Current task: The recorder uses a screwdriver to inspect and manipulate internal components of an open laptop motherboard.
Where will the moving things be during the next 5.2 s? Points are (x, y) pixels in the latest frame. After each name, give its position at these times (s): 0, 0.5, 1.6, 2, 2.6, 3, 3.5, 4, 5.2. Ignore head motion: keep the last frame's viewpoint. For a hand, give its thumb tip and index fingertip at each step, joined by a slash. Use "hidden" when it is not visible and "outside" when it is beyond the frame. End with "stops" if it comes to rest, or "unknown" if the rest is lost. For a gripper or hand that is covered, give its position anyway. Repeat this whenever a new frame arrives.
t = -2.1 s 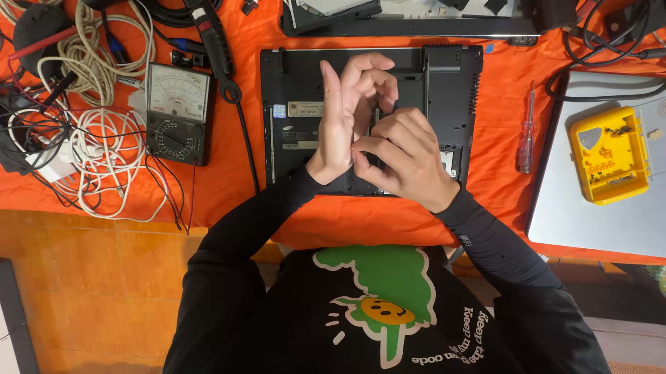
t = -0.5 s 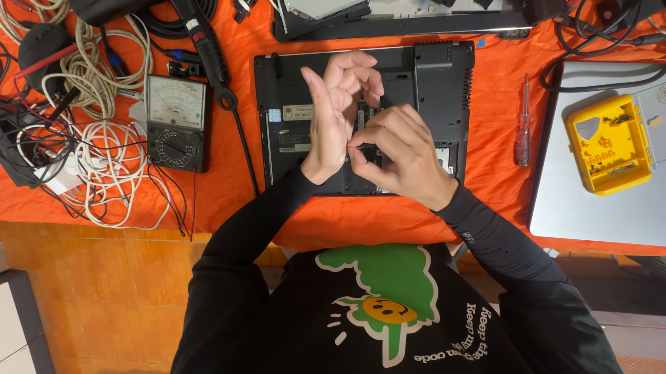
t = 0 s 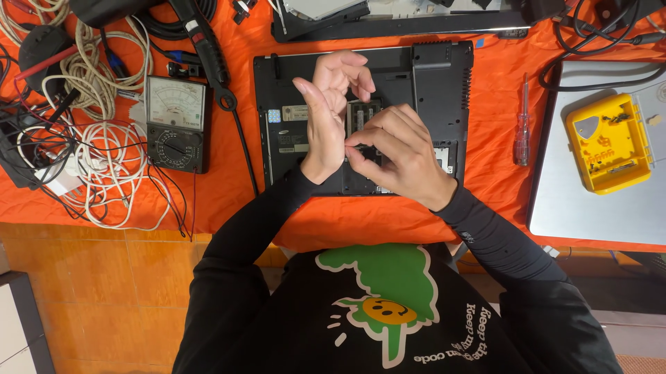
left hand: (294, 84)/(361, 70) (300, 76)/(369, 71) (305, 72)/(374, 66) (313, 72)/(381, 70) (316, 58)/(383, 71) (316, 64)/(389, 70) (291, 71)/(365, 69) (286, 73)/(359, 69) (266, 78)/(333, 105)
right hand: (348, 153)/(353, 143) (350, 152)/(355, 144) (349, 151)/(356, 144) (351, 151)/(358, 144) (359, 162)/(368, 159) (343, 207)/(379, 204) (338, 210)/(374, 207) (336, 211)/(372, 207) (348, 211)/(378, 212)

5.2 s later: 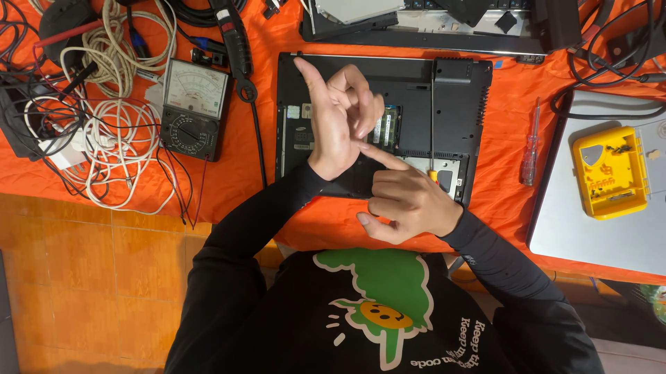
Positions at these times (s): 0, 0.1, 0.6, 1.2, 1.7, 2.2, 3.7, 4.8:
left hand: (294, 66)/(357, 102) (297, 68)/(356, 109) (332, 68)/(350, 129) (402, 119)/(376, 151) (404, 122)/(379, 151) (371, 86)/(371, 139) (353, 76)/(362, 131) (270, 3)/(318, 49)
right hand: (361, 210)/(391, 214) (367, 207)/(395, 213) (382, 196)/(409, 201) (378, 205)/(400, 196) (379, 202)/(399, 194) (385, 152)/(391, 148) (376, 158)/(385, 151) (435, 176)/(472, 152)

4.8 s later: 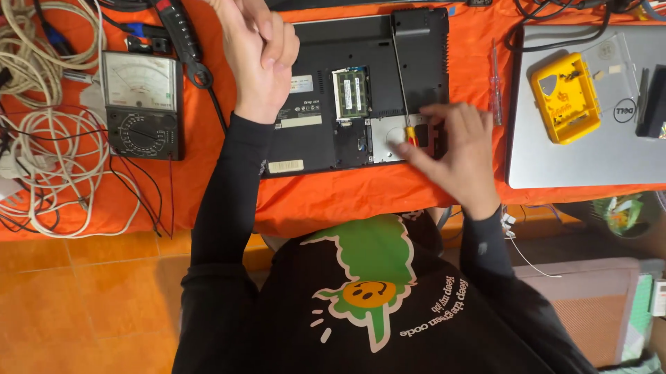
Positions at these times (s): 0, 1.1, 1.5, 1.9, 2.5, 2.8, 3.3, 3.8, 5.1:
long screwdriver with yellow and red handle: (404, 99) (456, 69) (442, 80) (447, 84) (443, 84) (428, 104) (387, 129) (383, 125) (393, 122)
left hand: outside/(262, 39) outside/(277, 23) outside/(272, 5) outside/(271, 0) outside outside outside (247, 2)/(271, 2) outside
right hand: (399, 145)/(427, 115) (503, 65)/(522, 17) (465, 70)/(484, 37) (465, 74)/(483, 45) (458, 76)/(476, 49) (432, 109)/(462, 73) (397, 120)/(391, 97) (392, 120)/(396, 95) (397, 117)/(412, 88)

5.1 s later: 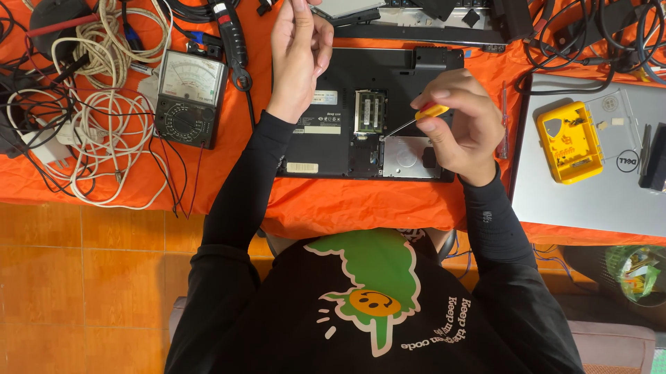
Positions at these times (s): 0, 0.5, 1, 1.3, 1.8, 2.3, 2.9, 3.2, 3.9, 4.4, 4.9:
long screwdriver with yellow and red handle: (416, 118) (418, 121) (422, 121) (432, 121) (427, 125) (429, 126) (428, 122) (426, 121) (420, 116) stops
left hand: (296, 2)/(320, 9) (300, 3)/(318, 6) (293, 2)/(329, 20) outside/(325, 51) outside/(327, 39) outside/(309, 50) outside/(310, 56) outside/(316, 51) outside/(306, 45) outside/(308, 35) outside/(306, 37)
right hand: (419, 119)/(437, 93) (417, 122)/(436, 100) (413, 128)/(430, 106) (440, 116)/(441, 98) (426, 126)/(438, 108) (428, 128)/(443, 112) (427, 123)/(441, 104) (424, 121)/(438, 102) (420, 119)/(436, 95) stops

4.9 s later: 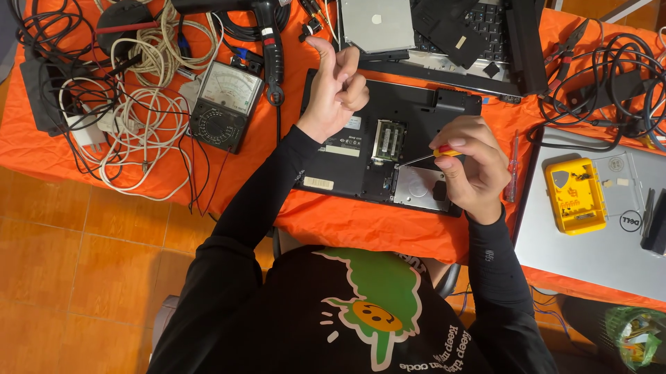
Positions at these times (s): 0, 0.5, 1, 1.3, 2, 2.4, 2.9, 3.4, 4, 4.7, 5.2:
left hand: (305, 43)/(339, 80) (306, 43)/(340, 77) (303, 44)/(339, 78) (304, 45)/(339, 80) (306, 48)/(340, 81) (305, 50)/(336, 83) (305, 51)/(337, 85) (305, 53)/(333, 87) (305, 56)/(332, 89) (305, 58)/(336, 90) (307, 61)/(336, 92)
right hand: (433, 157)/(450, 139) (431, 157)/(449, 138) (431, 158)/(448, 138) (432, 157)/(447, 137) (431, 157)/(447, 137) (429, 156)/(447, 136) (430, 156)/(444, 138) (431, 155)/(445, 137) (435, 154)/(440, 139) (431, 155)/(439, 140) (418, 164)/(440, 145)

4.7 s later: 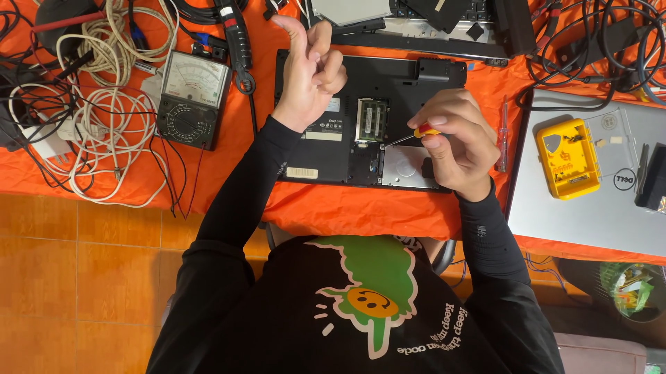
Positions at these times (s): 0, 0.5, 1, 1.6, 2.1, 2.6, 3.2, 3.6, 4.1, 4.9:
left hand: (270, 25)/(311, 60) (273, 29)/(312, 62) (269, 26)/(313, 60) (273, 29)/(310, 64) (271, 26)/(311, 64) (277, 23)/(316, 59) (278, 28)/(315, 62) (278, 27)/(313, 64) (275, 29)/(314, 64) (269, 32)/(302, 86)
right hand: (420, 136)/(429, 118) (406, 146)/(430, 125) (422, 143)/(428, 121) (421, 135)/(427, 119) stops

